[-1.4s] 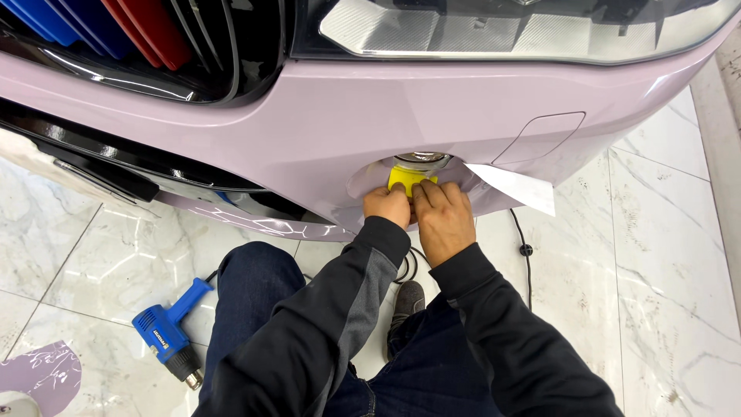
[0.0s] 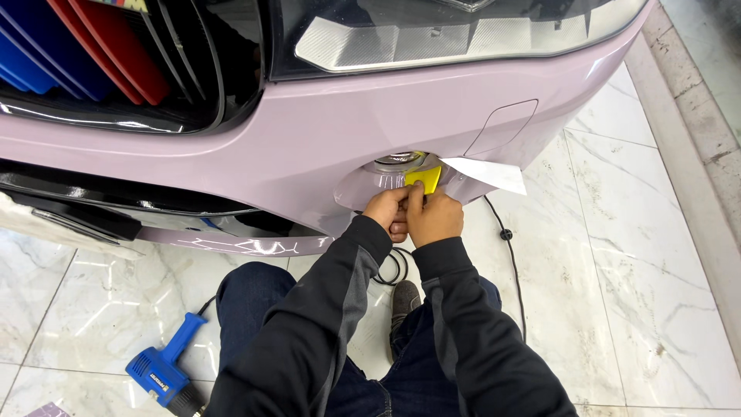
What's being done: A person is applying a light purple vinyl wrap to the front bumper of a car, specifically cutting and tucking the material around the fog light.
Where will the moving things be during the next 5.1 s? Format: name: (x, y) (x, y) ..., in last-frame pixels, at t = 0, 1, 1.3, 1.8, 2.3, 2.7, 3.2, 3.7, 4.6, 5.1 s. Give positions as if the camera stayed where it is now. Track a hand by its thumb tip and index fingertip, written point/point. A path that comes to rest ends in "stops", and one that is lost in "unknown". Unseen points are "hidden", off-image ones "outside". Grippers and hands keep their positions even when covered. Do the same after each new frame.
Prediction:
yellow squeegee: (423, 180) (428, 174) (429, 172) (429, 171) (431, 170) (429, 168) (421, 178) (408, 181) (415, 201) (464, 327)
left hand: (415, 185)/(401, 204) (411, 185)/(408, 188) (406, 189)/(411, 186) (408, 188)/(411, 188) (414, 191)/(408, 180) (406, 192)/(404, 182) (396, 188)/(397, 181) (379, 195)/(379, 189) (389, 222)/(390, 206) (441, 221)/(421, 184)
right hand: (421, 183)/(425, 204) (426, 182)/(435, 198) (426, 183)/(436, 199) (425, 183)/(436, 199) (424, 181)/(436, 198) (424, 178)/(436, 194) (423, 181)/(428, 199) (414, 182)/(414, 196) (418, 199)/(408, 221) (462, 322)/(472, 351)

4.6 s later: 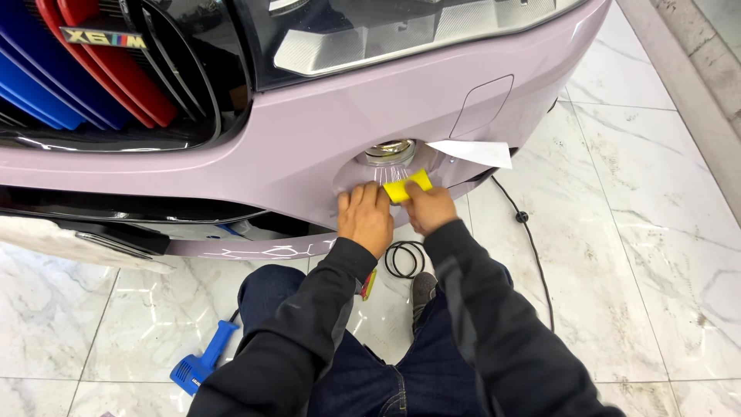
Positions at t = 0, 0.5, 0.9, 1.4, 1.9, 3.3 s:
yellow squeegee: (408, 186) (467, 301) (463, 303) (469, 302) (430, 226) (365, 172)
left hand: (384, 209)/(383, 194) (433, 202)/(410, 170) (465, 178)/(424, 158) (447, 169)/(440, 152) (372, 195)/(364, 174) (356, 218)/(350, 198)
right hand: (410, 184)/(403, 206) (464, 297)/(477, 323) (459, 300)/(474, 324) (466, 300)/(475, 319) (435, 228)/(431, 230) (371, 177)/(362, 178)

